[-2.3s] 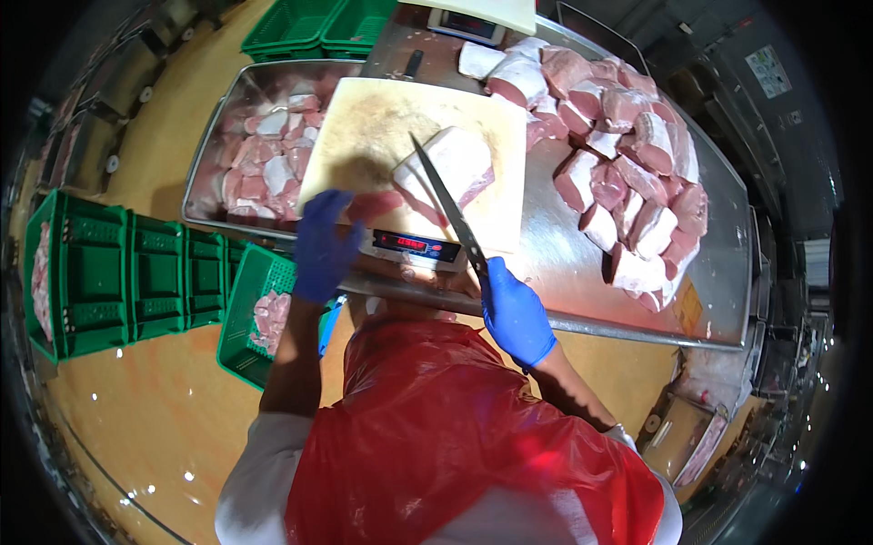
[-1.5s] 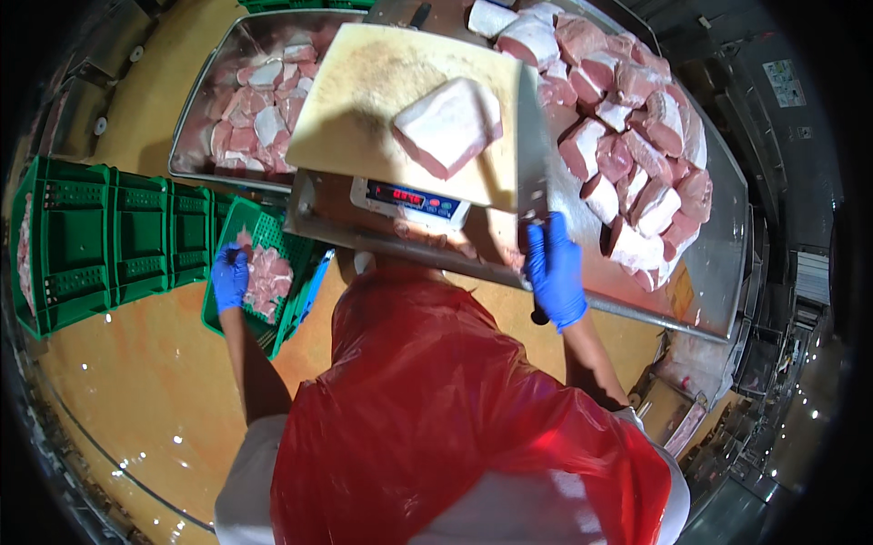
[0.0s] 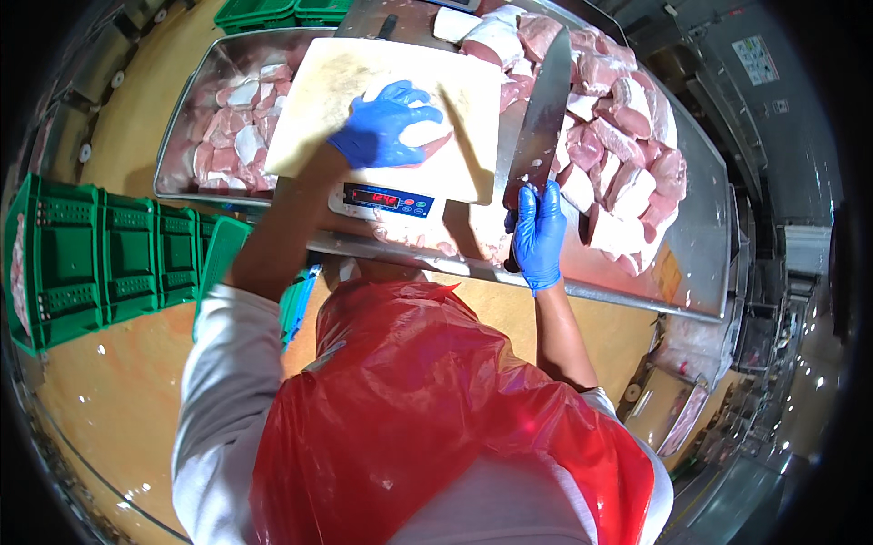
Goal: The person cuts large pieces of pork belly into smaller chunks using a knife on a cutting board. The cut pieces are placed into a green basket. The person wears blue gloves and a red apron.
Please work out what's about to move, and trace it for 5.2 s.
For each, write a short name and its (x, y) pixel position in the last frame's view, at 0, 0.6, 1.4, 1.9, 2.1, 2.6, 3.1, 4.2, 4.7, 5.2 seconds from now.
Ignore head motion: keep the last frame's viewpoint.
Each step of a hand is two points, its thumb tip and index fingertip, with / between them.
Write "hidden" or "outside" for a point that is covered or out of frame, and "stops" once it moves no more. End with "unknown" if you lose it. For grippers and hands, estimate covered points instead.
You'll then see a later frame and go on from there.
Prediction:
large black-handled knife: (540, 136) (367, 128) (396, 130) (350, 152) (426, 213) (322, 140) (427, 148) (476, 112) (495, 142) (412, 64)
fat-capped pork chunk: (416, 129) (370, 125) (370, 125) (370, 125) (370, 125) (370, 125) (370, 125) (370, 125) (375, 121) (369, 100)
small pink pork trimming: hidden hidden hidden (343, 155) (305, 170) hidden hidden hidden hidden hidden
left hand: (416, 147)/(434, 118) (324, 208)/(328, 191) (345, 157)/(336, 151) (340, 164)/(336, 170) (303, 178)/(295, 183) (221, 268)/(220, 265) (325, 197)/(315, 187) (213, 244)/(207, 232) (346, 113)/(340, 103) (362, 120)/(360, 114)
right hand: (524, 189)/(524, 188) (397, 185)/(407, 175) (435, 196)/(442, 187) (399, 209)/(400, 195) (483, 269)/(481, 248) (382, 175)/(380, 162) (482, 203)/(486, 194) (474, 147)/(479, 149) (485, 177)/(483, 178) (404, 97)/(397, 89)

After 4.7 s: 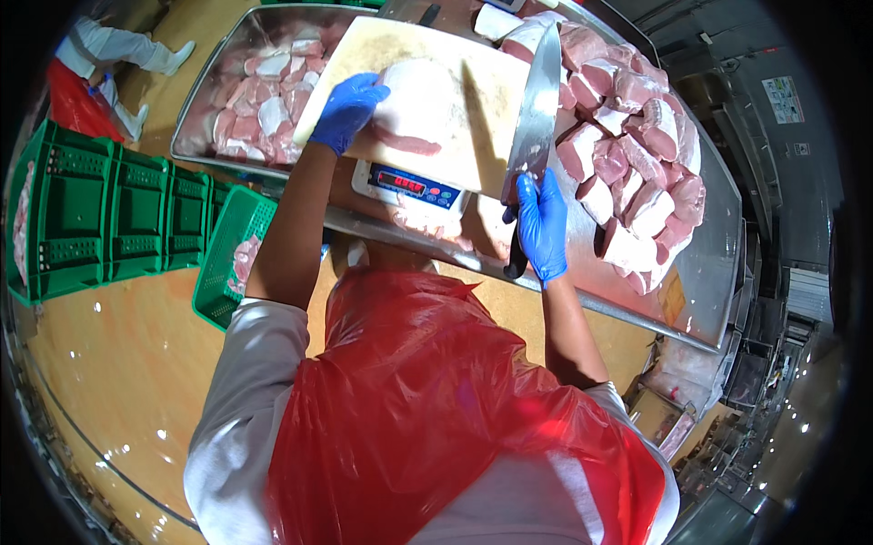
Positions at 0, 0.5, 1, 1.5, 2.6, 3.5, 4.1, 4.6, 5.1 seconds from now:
large black-handled knife: (533, 143) (463, 53) (584, 262) (573, 351) (601, 230) (495, 225) (413, 109) (529, 212) (520, 90)
fat-capped pork chunk: (413, 105) (411, 83) hidden hidden hidden hidden hidden hidden hidden
fat-capped pork block: (648, 210) (648, 210) (648, 210) (633, 187) (459, 117) (459, 117) (459, 117) (459, 117) (449, 108)
thin pink pork trimming: hidden hidden hidden hidden hidden hidden (400, 133) (252, 228) hidden
left hand: (384, 92)/(379, 82) (400, 102)/(399, 96) (508, 39)/(509, 17) (638, 180)/(618, 166) (449, 184)/(451, 172) (371, 130)/(364, 126) (405, 139)/(393, 126) (239, 210)/(237, 198) (416, 117)/(421, 100)
right hand: (519, 176)/(517, 177) (451, 84)/(444, 75) (569, 281)/(570, 272) (555, 353)/(547, 351) (582, 250)/(578, 246) (531, 280)/(531, 263) (440, 172)/(445, 157) (514, 254)/(524, 250) (513, 90)/(512, 88)

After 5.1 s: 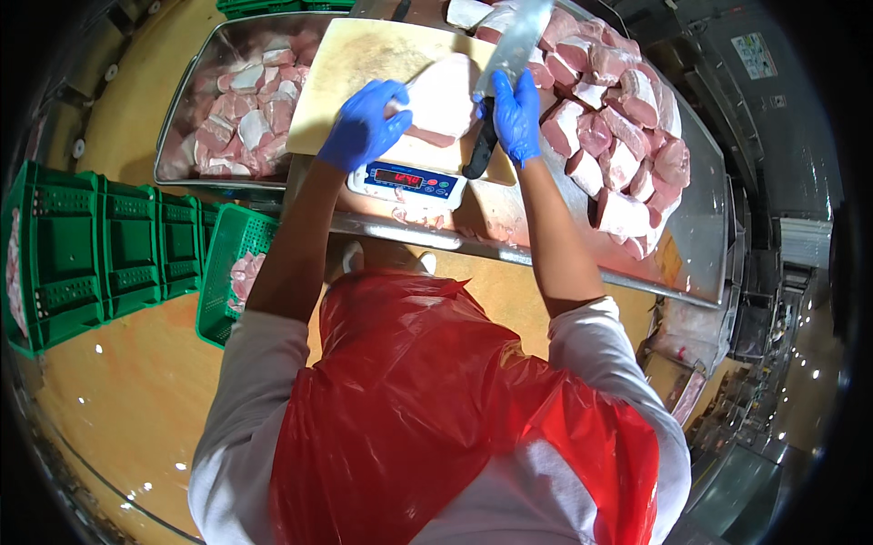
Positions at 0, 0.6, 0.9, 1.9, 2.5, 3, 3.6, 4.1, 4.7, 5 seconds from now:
large black-handled knife: (502, 75) (418, 133) (504, 181) (493, 191) (486, 156) (435, 105) (549, 155) (460, 100) (567, 149) (574, 110)
thin pink pork trimming: hidden (393, 130) (396, 127) (263, 228) hidden hidden hidden hidden hidden hidden
thin pink pork trimming: hidden hidden hidden hidden hidden (441, 137) (470, 157) (468, 137) (333, 236) hidden
left hand: (404, 113)/(407, 95) (336, 145)/(332, 135) (402, 125)/(390, 115) (244, 228)/(243, 222) (277, 186)/(277, 175) (443, 151)/(441, 139) (403, 186)/(398, 171) (474, 162)/(469, 155) (322, 236)/(317, 234) (259, 229)/(255, 213)
right hand: (496, 75)/(494, 74) (456, 187)/(460, 176) (546, 245)/(548, 231) (531, 225)/(533, 216) (522, 178)/(527, 169) (486, 152)/(488, 141) (582, 172)/(576, 162) (508, 131)/(514, 124) (601, 169)/(596, 157) (567, 147)/(563, 141)

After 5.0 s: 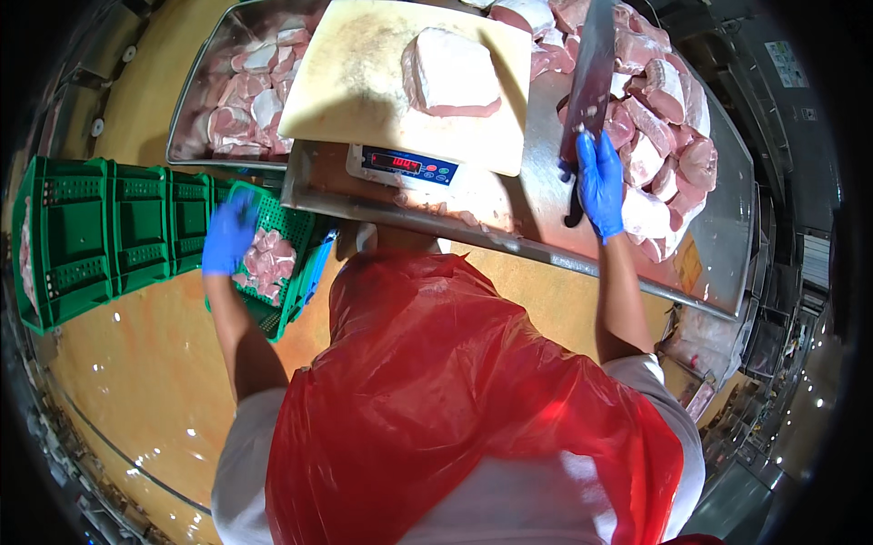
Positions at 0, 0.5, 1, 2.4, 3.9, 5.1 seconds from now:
large black-handled knife: (589, 95) (516, 57) (350, 50) (417, 130) (445, 69) (350, 69)
fat-capped pork block: (452, 74) (434, 79) (399, 79) stops
long pink pork strip: hidden hidden hidden (382, 132) (237, 175) hidden
left hand: (258, 210)/(255, 194) (409, 65)/(406, 50) (377, 133)/(368, 108) (391, 150)/(386, 139) (207, 195)/(207, 186) (341, 141)/(340, 129)
right hand: (579, 136)/(576, 128) (501, 78)/(490, 75) (390, 97)/(402, 85) (475, 171)/(470, 149) (448, 124)/(460, 106) (389, 137)/(391, 120)

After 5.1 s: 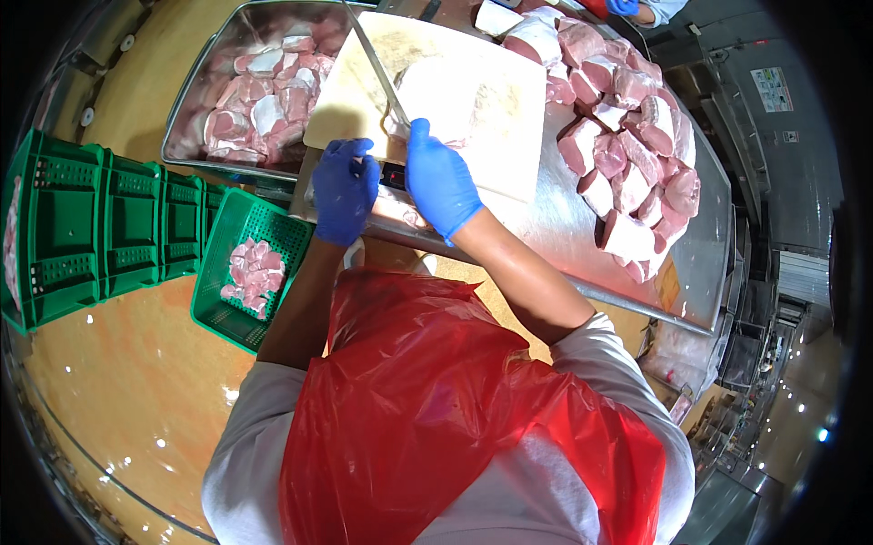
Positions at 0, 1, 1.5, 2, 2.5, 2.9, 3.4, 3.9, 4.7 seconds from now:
large black-handled knife: (386, 87) (460, 186) (590, 167) (595, 192) (618, 307) (586, 367) (602, 349) (609, 221) (399, 97)
long fat-capped pork chunk: (626, 237) (626, 237) (626, 237) (626, 237) (626, 237) (628, 238) (609, 232) (446, 101) (452, 105)
left hand: (370, 158)/(370, 146) (333, 165)/(325, 160) (284, 121)/(265, 102) (451, 115)/(443, 58) (532, 92)/(556, 77) (605, 256)/(631, 222) (608, 229)/(603, 224) (463, 119)/(421, 65) (395, 139)/(390, 137)
right hand: (417, 159)/(421, 142) (503, 232)/(504, 220) (571, 205)/(572, 200) (580, 229)/(580, 224) (601, 318)/(597, 319) (567, 372)/(564, 374) (588, 356)/(584, 357) (595, 249)/(594, 250) (430, 176)/(436, 160)

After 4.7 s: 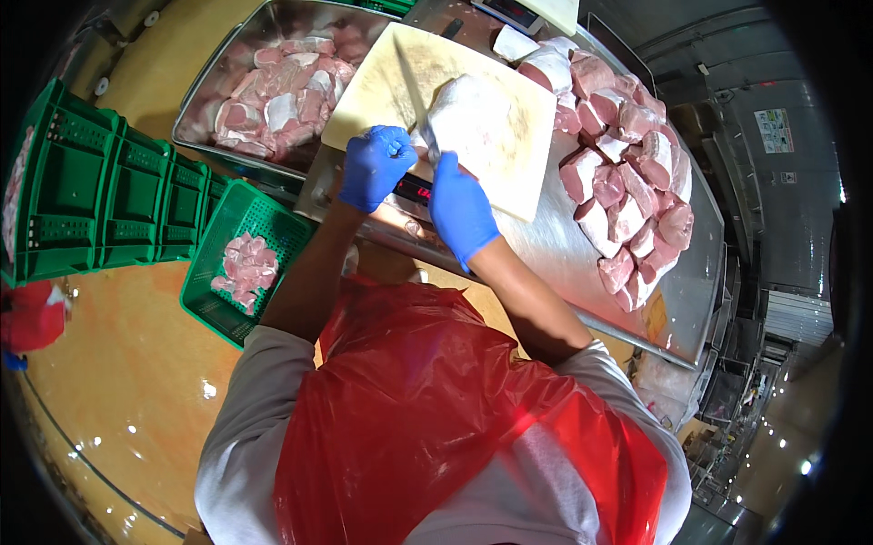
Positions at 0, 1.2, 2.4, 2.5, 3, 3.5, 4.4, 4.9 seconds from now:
large black-handled knife: (420, 109) (494, 175) (426, 139) (452, 158) (466, 164) (499, 193) (556, 185) (590, 176)
long fat-capped pork chunk: (468, 120) (468, 120) (468, 120) (468, 120) (468, 120) (468, 120) (468, 120) (486, 123)
flat pink pork slice: hidden hidden (461, 170) (458, 171) (442, 174) (437, 178) hidden hidden
left hand: (410, 148)/(406, 146) (251, 241)/(244, 224) (465, 192)/(471, 177) (464, 196)/(469, 185) (429, 207)/(432, 199) (416, 202)/(416, 194) (228, 237)/(218, 216) (468, 144)/(502, 98)
right hand: (440, 187)/(447, 172) (533, 205)/(539, 201) (477, 168)/(480, 159) (494, 175)/(497, 166) (523, 207)/(525, 197) (549, 234)/(547, 222) (559, 234)/(562, 236) (573, 222)/(572, 219)

